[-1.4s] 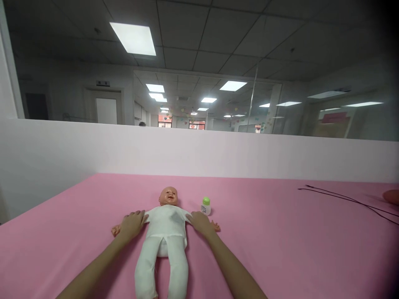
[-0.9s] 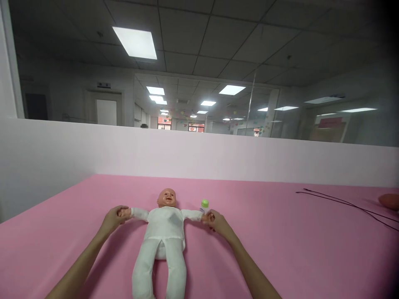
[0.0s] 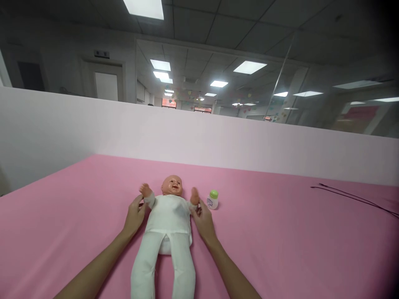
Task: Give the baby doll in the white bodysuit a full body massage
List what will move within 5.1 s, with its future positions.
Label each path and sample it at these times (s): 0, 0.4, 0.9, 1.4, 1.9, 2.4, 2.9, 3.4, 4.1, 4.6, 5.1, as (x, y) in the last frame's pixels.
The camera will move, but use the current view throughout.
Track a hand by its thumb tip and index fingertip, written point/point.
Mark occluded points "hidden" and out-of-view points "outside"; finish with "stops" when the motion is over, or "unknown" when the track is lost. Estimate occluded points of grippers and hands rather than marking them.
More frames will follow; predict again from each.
left hand: (147, 202)/(150, 198) (144, 200)/(146, 198) (146, 201)/(149, 199) (149, 207)/(158, 202) (142, 197)/(142, 199) (149, 209)/(160, 203) (142, 198)/(142, 199) (150, 209)/(160, 203) (145, 201)/(147, 200) (149, 209)/(159, 203) (143, 198)/(144, 200)
right hand: (192, 207)/(191, 200) (193, 207)/(195, 199) (192, 210)/(188, 204) (189, 213)/(184, 205) (194, 204)/(195, 206) (187, 216)/(183, 208) (194, 203)/(195, 208) (188, 218)/(181, 208) (192, 205)/(193, 208) (186, 217)/(180, 209) (197, 203)/(196, 209)

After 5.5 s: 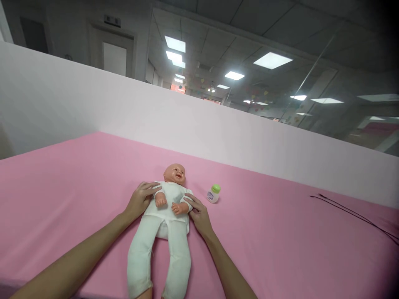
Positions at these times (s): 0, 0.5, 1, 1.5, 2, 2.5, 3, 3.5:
left hand: (151, 194)/(162, 188) (146, 180)/(147, 179) (155, 190)/(156, 177) (141, 177)/(118, 167) (135, 181)/(134, 179) (156, 190)/(160, 188) (176, 180)/(174, 172) (171, 181)/(172, 173)
right hand: (187, 209)/(183, 198) (198, 196)/(196, 199) (188, 203)/(188, 194) (217, 192)/(219, 191) (213, 199)/(220, 196) (191, 200)/(189, 202) (188, 201)/(187, 213) (190, 199)/(189, 209)

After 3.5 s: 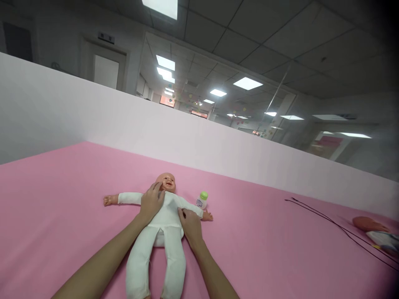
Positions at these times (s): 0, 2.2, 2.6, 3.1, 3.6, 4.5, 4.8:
baby doll in white bodysuit: (163, 218) (162, 217) (162, 217) (160, 218) (159, 217) (157, 228) (157, 225)
left hand: (162, 191)/(163, 183) (162, 196)/(163, 195) (136, 205)/(134, 194) (133, 204)/(133, 195) (121, 200)/(118, 193) (138, 191)/(137, 186) (148, 186)/(145, 189)
right hand: (180, 207)/(179, 218) (177, 205)/(179, 196) (181, 214)/(185, 204) (196, 212)/(194, 212) unknown

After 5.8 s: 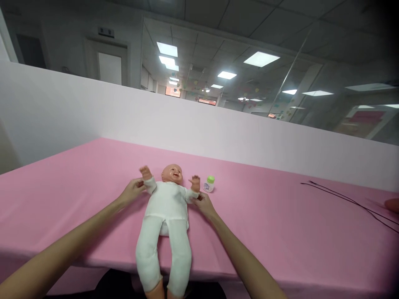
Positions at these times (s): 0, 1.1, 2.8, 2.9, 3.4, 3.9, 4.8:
right hand: (188, 196)/(188, 196) (192, 197)/(191, 197) (193, 203)/(191, 200) (194, 209)/(191, 207) (191, 190)/(193, 199) (195, 209)/(191, 206) (214, 199)/(215, 201)

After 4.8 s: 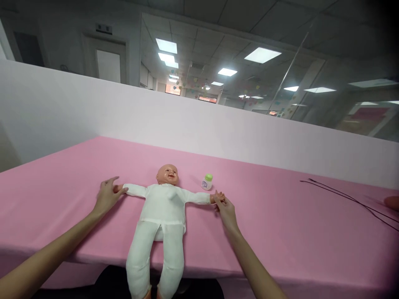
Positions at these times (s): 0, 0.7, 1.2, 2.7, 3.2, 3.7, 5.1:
baby doll in white bodysuit: (163, 213) (165, 210) (168, 203) stops
left hand: (125, 186)/(118, 178) (148, 192)/(154, 192) (166, 182)/(174, 179) (177, 174)/(186, 173) (172, 176)/(176, 173) (173, 188)/(169, 179) (169, 200)/(163, 189)
right hand: (211, 197)/(211, 199) (190, 197)/(184, 194) (196, 189)/(190, 188) (169, 186)/(174, 170) (168, 192)/(173, 178) (175, 185)/(180, 180) (174, 193)/(180, 185)

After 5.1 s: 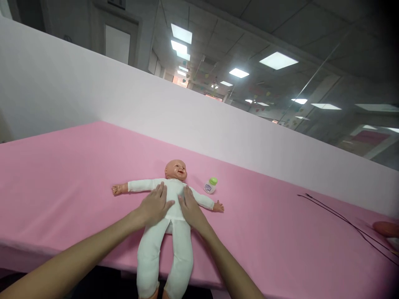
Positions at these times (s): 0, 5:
right hand: (179, 194)/(185, 186) (212, 181)/(210, 185)

